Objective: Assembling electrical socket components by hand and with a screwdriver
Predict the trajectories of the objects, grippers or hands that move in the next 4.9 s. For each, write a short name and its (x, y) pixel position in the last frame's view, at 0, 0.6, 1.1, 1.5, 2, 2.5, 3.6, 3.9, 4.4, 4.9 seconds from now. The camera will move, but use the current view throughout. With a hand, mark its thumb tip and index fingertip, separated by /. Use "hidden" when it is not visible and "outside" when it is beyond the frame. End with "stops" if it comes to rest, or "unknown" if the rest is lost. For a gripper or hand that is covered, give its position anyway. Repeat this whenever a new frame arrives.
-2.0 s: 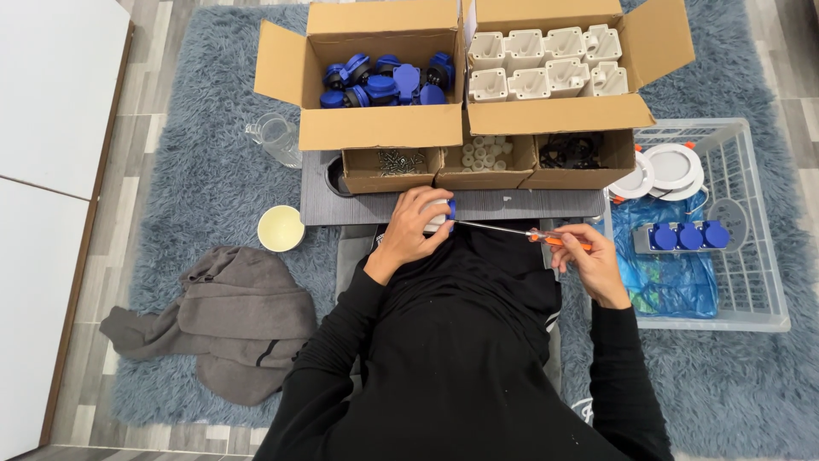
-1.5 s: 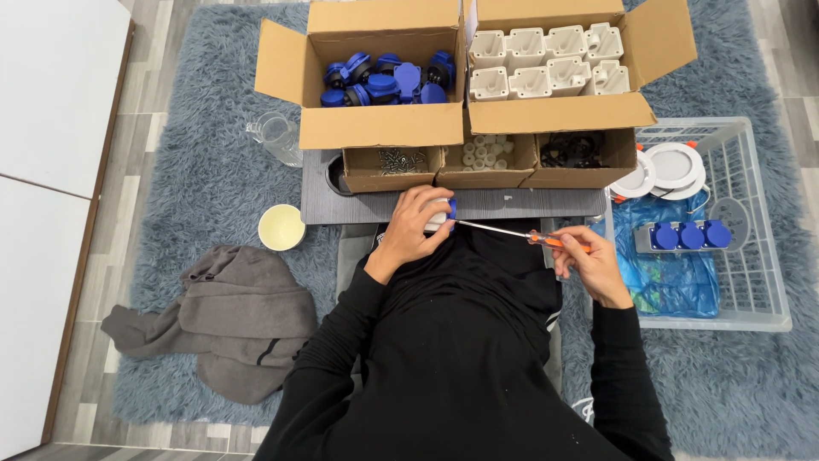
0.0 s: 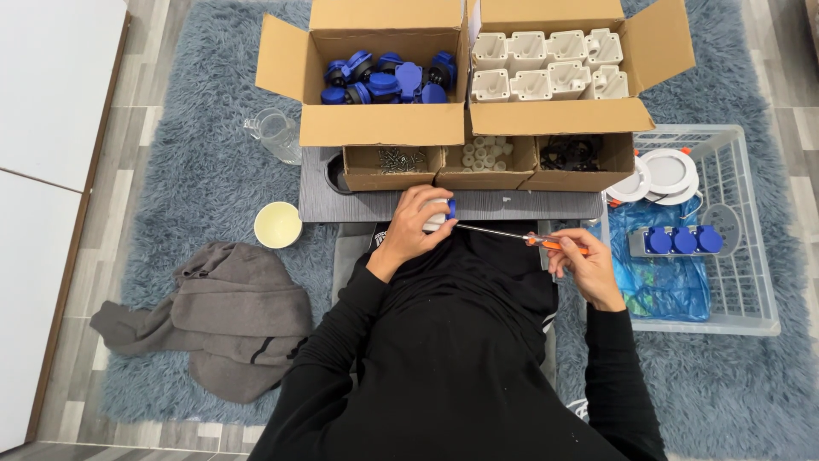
right hand: (566, 237)/(554, 231) (565, 235)/(553, 229) (553, 240)/(544, 238) (560, 234)/(545, 227) (551, 234)/(540, 229) (565, 225)/(544, 228) (548, 236)/(546, 223) stops

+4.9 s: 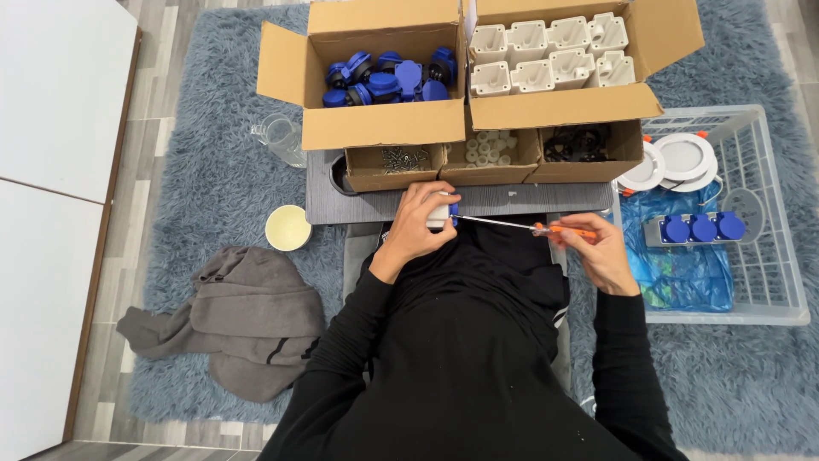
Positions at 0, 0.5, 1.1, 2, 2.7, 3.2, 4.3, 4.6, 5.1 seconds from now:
orange-handled screwdriver: (530, 228) (530, 228) (531, 228) (540, 223) (527, 411) (519, 418) (518, 406) (531, 285) (542, 225)
left hand: (451, 222)/(459, 199) (452, 223)/(459, 199) (454, 222)/(460, 200) (453, 206)/(457, 204) (445, 216)/(442, 204) (464, 225)/(452, 188) (466, 234)/(462, 217) (461, 228)/(459, 223) (462, 227)/(462, 216)
right hand: (562, 232)/(564, 217) (565, 224)/(560, 216) (566, 225)/(562, 216) (578, 228)/(578, 220) (606, 455)/(597, 439) (604, 455)/(596, 444) (587, 442)/(588, 432) (599, 282)/(597, 252) (594, 220)/(590, 217)

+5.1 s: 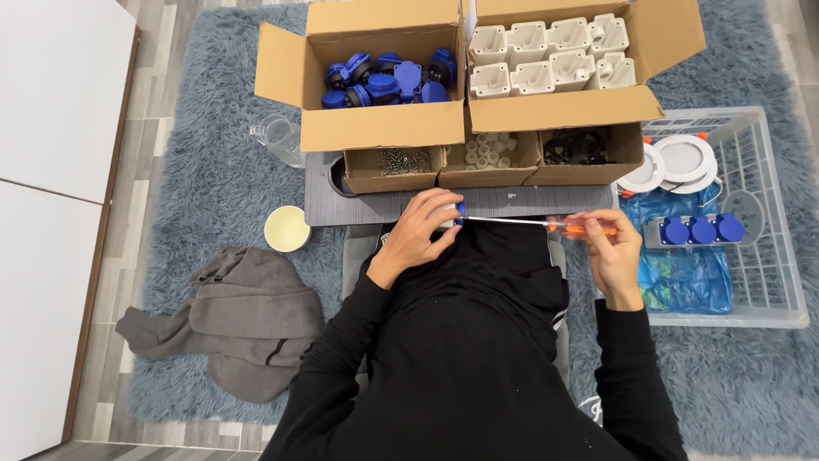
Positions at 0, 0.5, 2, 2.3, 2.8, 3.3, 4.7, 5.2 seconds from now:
right hand: (594, 218)/(590, 214) (591, 222)/(588, 218) (574, 235)/(574, 224) (570, 240)/(571, 231) (566, 242)/(570, 229) (568, 232)/(570, 215) (561, 242)/(568, 222) (567, 237)/(576, 214)

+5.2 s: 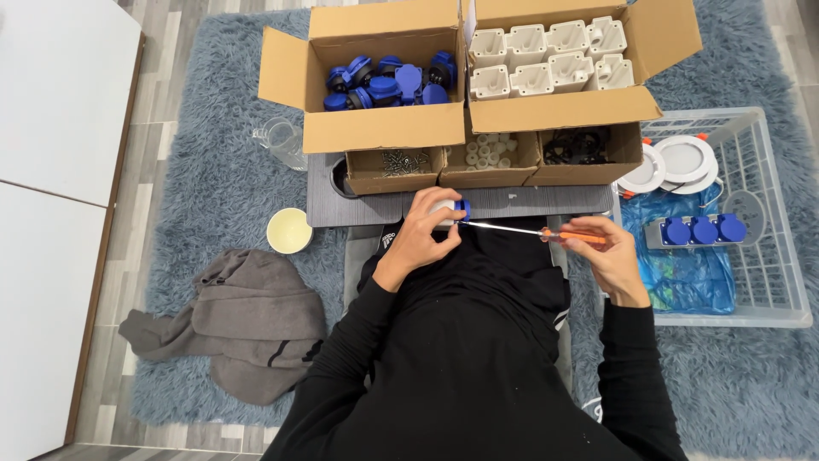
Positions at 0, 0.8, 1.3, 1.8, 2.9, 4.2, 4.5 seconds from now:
left hand: (457, 226)/(465, 216) (464, 220)/(467, 216) (397, 168)/(396, 170) (461, 228)/(456, 193) (463, 227)/(460, 218) stops
right hand: (567, 240)/(575, 217) (591, 229)/(580, 225) (590, 231)/(581, 225) (585, 236)/(582, 222) (587, 231)/(577, 225) (581, 226)/(562, 226) (567, 241)/(568, 226)

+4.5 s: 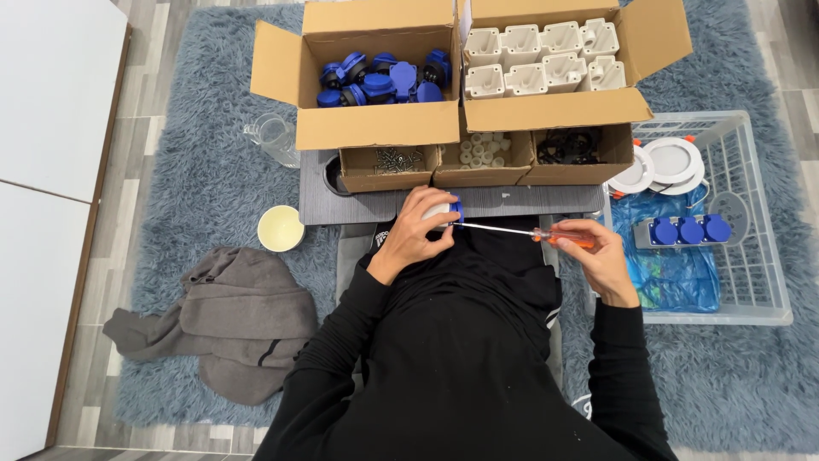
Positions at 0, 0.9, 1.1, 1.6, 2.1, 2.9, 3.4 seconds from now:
orange-handled screwdriver: (529, 233) (529, 233) (528, 233) (530, 232) (538, 234) (474, 260) (456, 265)
left hand: (455, 224)/(459, 216) (449, 227)/(456, 217) (450, 227)/(457, 217) (452, 224)/(455, 215) (459, 221)/(456, 214) (391, 169)/(392, 172) (449, 233)/(466, 202)
right hand: (559, 239)/(560, 224) (557, 235)/(560, 219) (556, 236)/(553, 221) (555, 242)/(558, 228) (574, 232)/(564, 230) (503, 258)/(498, 250) (478, 271)/(473, 262)

